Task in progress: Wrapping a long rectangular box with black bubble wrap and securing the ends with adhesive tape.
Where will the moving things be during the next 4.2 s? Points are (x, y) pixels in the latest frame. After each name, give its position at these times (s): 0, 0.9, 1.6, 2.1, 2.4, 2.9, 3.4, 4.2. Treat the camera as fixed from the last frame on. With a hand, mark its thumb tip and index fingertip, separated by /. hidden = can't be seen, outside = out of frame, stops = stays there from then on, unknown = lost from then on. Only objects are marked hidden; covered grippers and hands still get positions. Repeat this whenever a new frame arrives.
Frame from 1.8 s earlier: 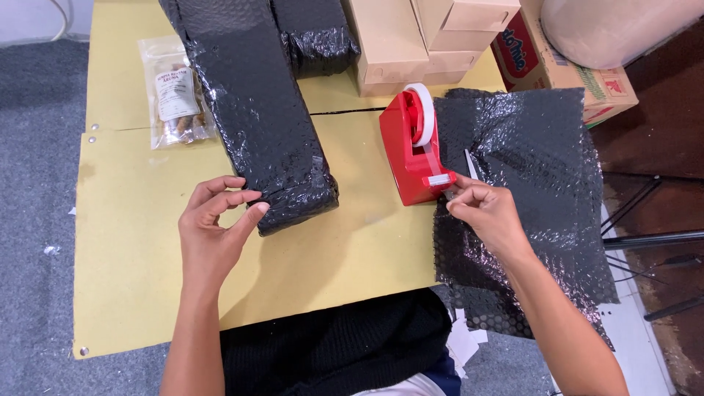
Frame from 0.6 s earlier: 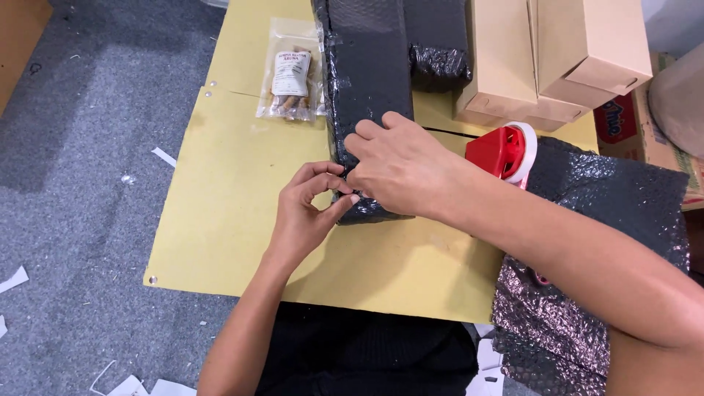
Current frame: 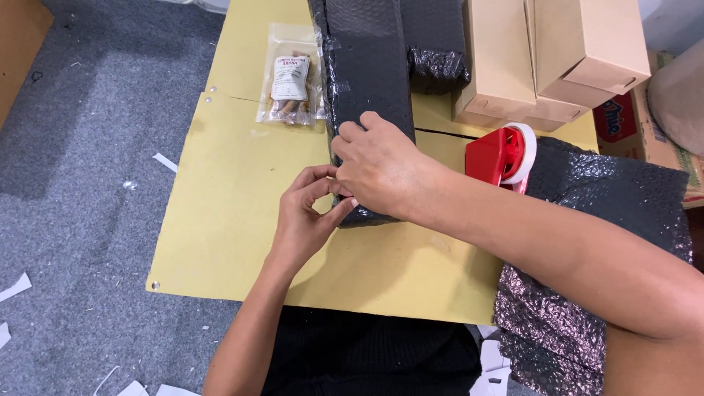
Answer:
strip of clear adhesive tape: hidden hidden (366, 185) (366, 183) (366, 182) (366, 180) (366, 175) (369, 166)
left hand: (355, 202)/(350, 192) (354, 202)/(358, 197) (354, 202)/(359, 195) (353, 202)/(359, 196) (353, 203)/(357, 197) (354, 201)/(355, 196) (358, 184)/(348, 192) (364, 177)/(361, 172)
right hand: (345, 169)/(359, 174) (361, 189)/(355, 155) (372, 171)/(372, 165) (362, 165)/(365, 170) (374, 168)/(375, 169) (373, 167)/(358, 144) (373, 166)/(361, 143) (374, 163)/(364, 146)

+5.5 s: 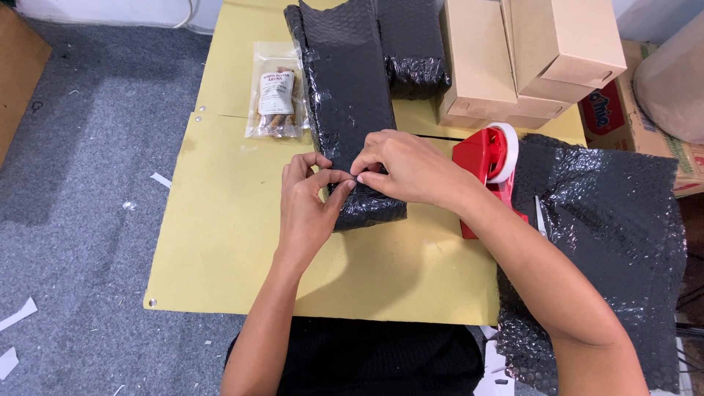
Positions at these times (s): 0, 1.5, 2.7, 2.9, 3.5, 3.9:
left hand: (351, 182)/(350, 183) (350, 194)/(327, 163) (346, 233)/(318, 206) (343, 232)/(325, 208) (369, 232)/(361, 192) (362, 216)/(361, 186)
right hand: (365, 180)/(363, 182) (355, 163)/(361, 158) (399, 229)/(398, 199) (397, 225)/(395, 202) (399, 198)/(403, 168) (388, 203)/(382, 187)

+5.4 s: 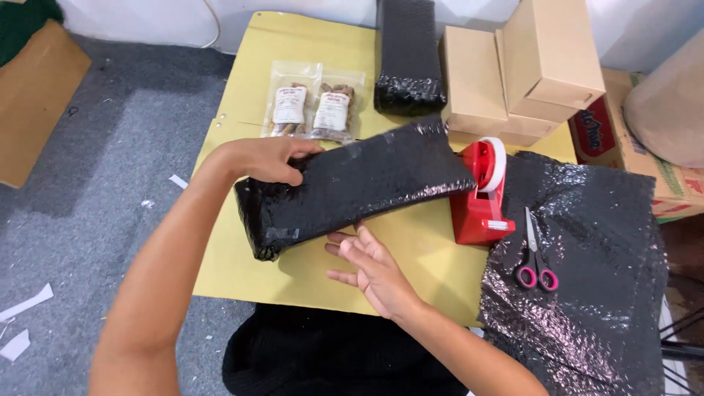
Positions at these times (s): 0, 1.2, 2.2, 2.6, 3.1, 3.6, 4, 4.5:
long box in black bubble wrap: (347, 186) (330, 185) (349, 135) (352, 126) stops
strip of clear adhesive tape: (282, 233) (263, 215) (362, 61) (366, 52) stops
left hand: (289, 178)/(321, 152) (348, 250)/(335, 214) (339, 147)/(318, 114) (314, 149)/(303, 125) (308, 189)/(318, 185) (311, 197)/(322, 204) (306, 205)/(312, 200) (310, 202)/(329, 201)
right hand: (344, 246)/(345, 222) (331, 147)/(335, 153) (383, 133)/(378, 120) (400, 145)/(400, 127) (394, 192)/(388, 185) (388, 203)/(382, 200) (396, 200)/(390, 189) (380, 207)/(371, 203)

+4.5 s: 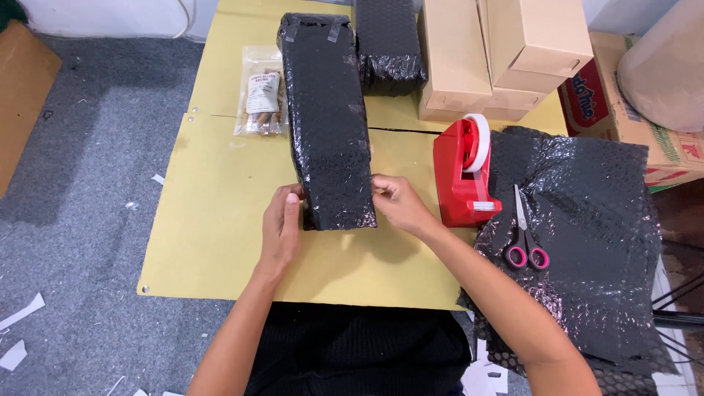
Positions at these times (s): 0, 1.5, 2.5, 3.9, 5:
left hand: (287, 194)/(308, 191) (306, 219)/(310, 207) (326, 195)/(319, 194) (333, 201)/(326, 195) (328, 204)/(327, 200)
right hand: (364, 194)/(354, 191) (355, 189)/(361, 190) (343, 192)/(346, 186) (346, 199)/(348, 190) (347, 194)/(353, 183)

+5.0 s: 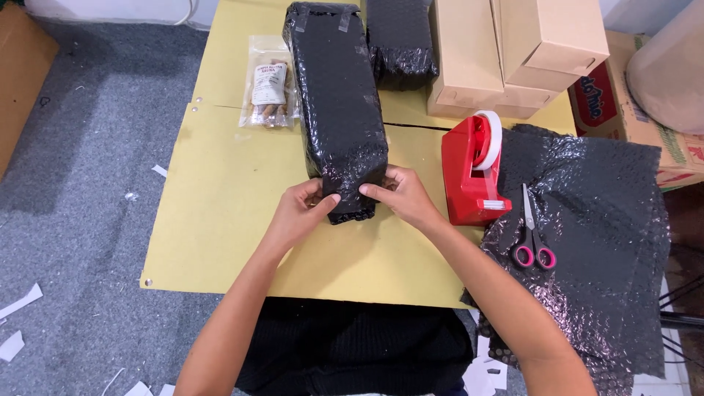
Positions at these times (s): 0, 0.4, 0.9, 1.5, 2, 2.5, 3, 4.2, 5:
left hand: (335, 201)/(334, 196) (334, 198)/(328, 195) (343, 203)/(335, 198) (347, 199)/(342, 194) (349, 198)/(341, 199) (332, 198)/(326, 190) (327, 197)/(322, 189) (335, 197)/(332, 195) (329, 196)/(324, 197)
right hand: (355, 191)/(361, 180) (372, 190)/(378, 182) (362, 200)/(370, 190) (369, 194)/(372, 179) (357, 197)/(361, 182) (359, 192)/(361, 185) (360, 190)/(369, 186) (356, 208)/(364, 196) (364, 184)/(381, 175)

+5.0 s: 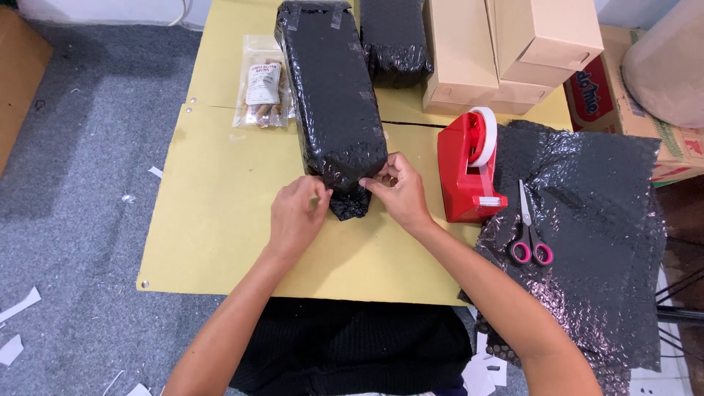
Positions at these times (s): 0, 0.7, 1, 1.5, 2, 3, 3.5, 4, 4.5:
left hand: (325, 194)/(320, 195) (323, 192)/(336, 184) (323, 192)/(336, 186) (327, 194)/(334, 191) (326, 188)/(324, 187) (333, 191)/(334, 197) (334, 195)/(336, 197) (334, 196)/(334, 196) (339, 208)/(335, 210)
right hand: (360, 183)/(377, 172) (370, 172)/(376, 178) (372, 174)/(370, 178) (376, 191)/(363, 183) (367, 190)/(363, 184) (353, 191)/(352, 191) (358, 186)/(358, 187) (365, 190)/(359, 188) (365, 201)/(362, 203)

